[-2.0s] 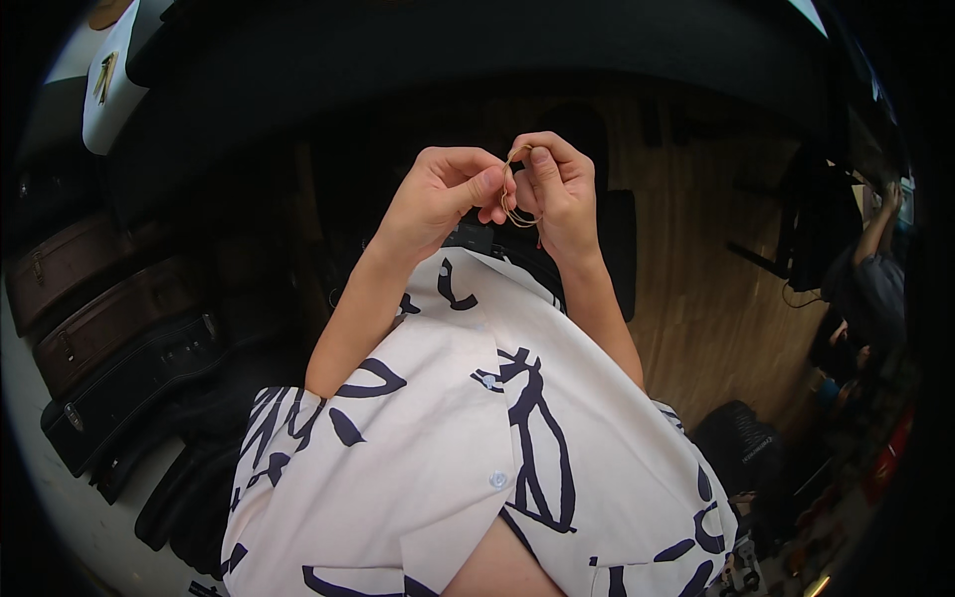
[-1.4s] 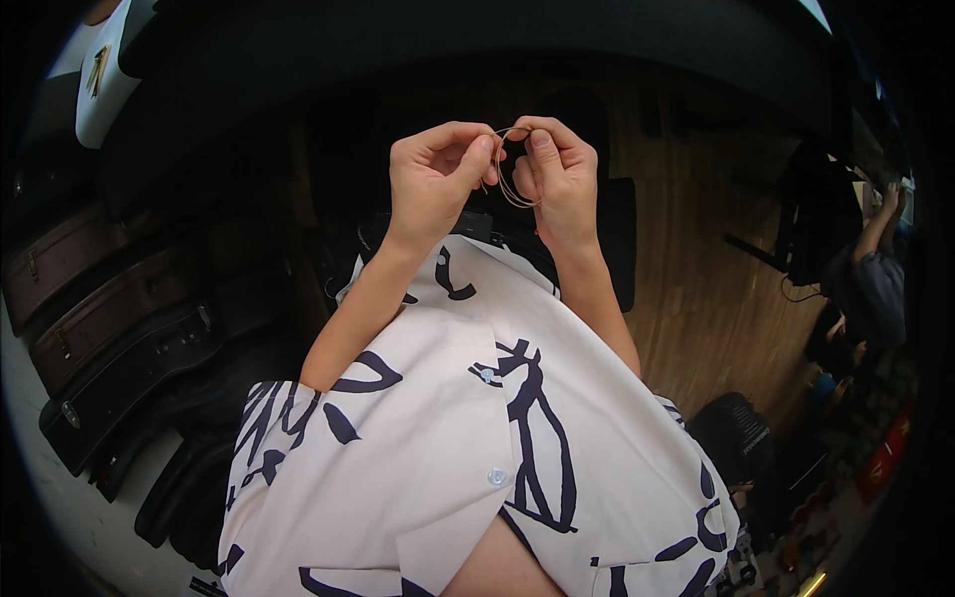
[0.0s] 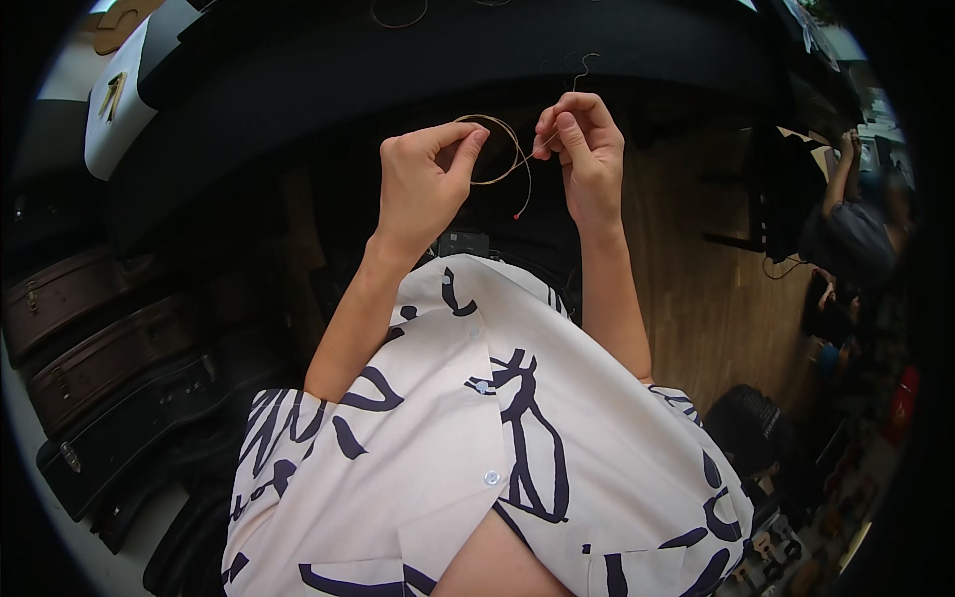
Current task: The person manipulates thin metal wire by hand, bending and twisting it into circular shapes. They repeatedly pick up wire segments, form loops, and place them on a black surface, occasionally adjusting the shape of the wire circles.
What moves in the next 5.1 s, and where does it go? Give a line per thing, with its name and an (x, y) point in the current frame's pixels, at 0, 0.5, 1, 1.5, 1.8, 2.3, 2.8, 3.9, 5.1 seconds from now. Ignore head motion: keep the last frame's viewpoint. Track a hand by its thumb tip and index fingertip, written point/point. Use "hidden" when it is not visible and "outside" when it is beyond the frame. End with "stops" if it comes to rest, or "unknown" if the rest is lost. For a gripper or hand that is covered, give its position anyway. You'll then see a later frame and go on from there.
bronze guitar string with red ball end: (510, 140) (461, 99) (460, 94) (458, 123) (465, 132) (471, 125) (499, 100) (450, 113) (496, 118)
left hand: (480, 134)/(484, 129) (422, 95)/(440, 71) (451, 116)/(468, 107) (438, 129)/(429, 118) (441, 127)/(433, 119) (450, 136)/(440, 104) (456, 159)/(458, 162) (438, 142)/(440, 134) (411, 159)/(418, 150)
right hand: (562, 110)/(557, 111) (555, 140)/(549, 137) (542, 139)/(537, 118) (501, 115)/(495, 103) (498, 125)/(490, 119) (501, 122)/(494, 127) (531, 99)/(521, 111) (478, 132)/(476, 150) (513, 110)/(505, 130)

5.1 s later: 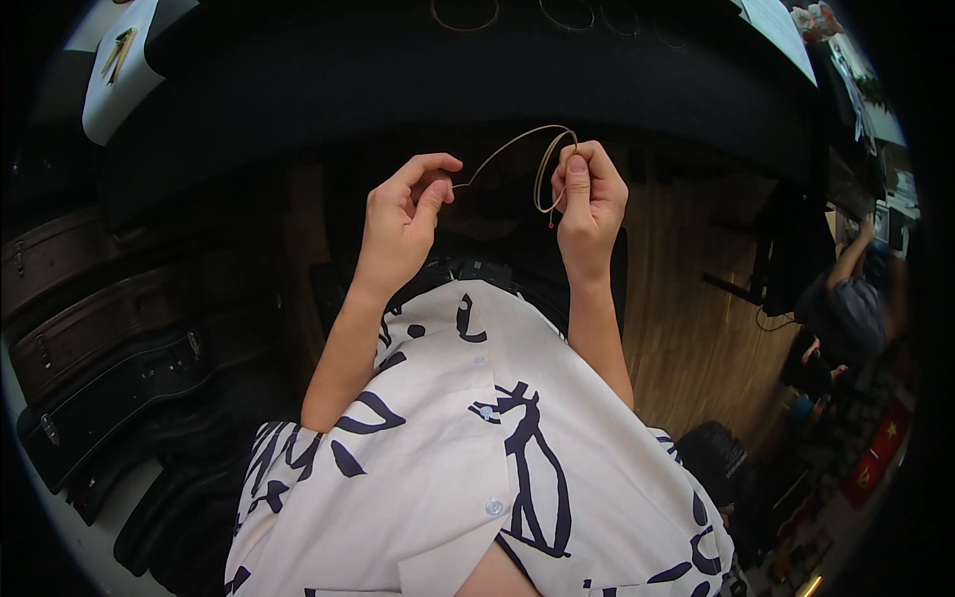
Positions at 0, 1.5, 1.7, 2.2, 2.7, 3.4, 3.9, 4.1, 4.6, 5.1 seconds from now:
bronze guitar string with red ball end: (549, 158) (504, 223) (499, 225) (479, 220) (484, 184) (483, 215) (461, 185) (498, 182) (510, 179) (567, 200)
left hand: (447, 184)/(456, 173) (481, 205)/(485, 194) (471, 200)/(478, 197) (462, 191)/(465, 185) (455, 194)/(454, 175) (455, 201)/(459, 193) (429, 171)/(437, 175) (420, 168)/(429, 175) (412, 189)/(423, 179) (361, 203)/(370, 198)
right hand: (571, 155)/(557, 175) (524, 190)/(518, 179) (535, 201)/(521, 190) (512, 213)/(505, 211) (521, 184)/(510, 186) (509, 193)/(496, 191) (560, 184)/(571, 211) (606, 166)/(601, 208) (667, 191)/(634, 216) (834, 201)/(801, 199)

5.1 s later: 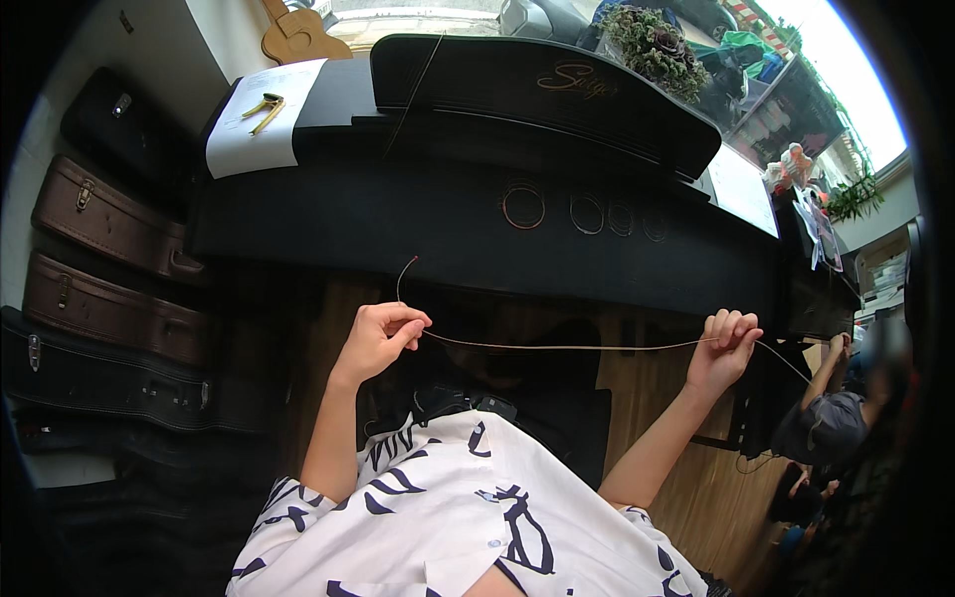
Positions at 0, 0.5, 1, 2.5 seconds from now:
bronze guitar string with red ball end: (567, 348) (535, 194) (576, 152) (491, 88)
left hand: (423, 328)/(430, 327) (437, 347)/(441, 359) (428, 238)/(452, 250) (453, 162)/(457, 159)
right hand: (765, 325)/(738, 334) outside (518, 33)/(526, 37) (472, 145)/(466, 152)

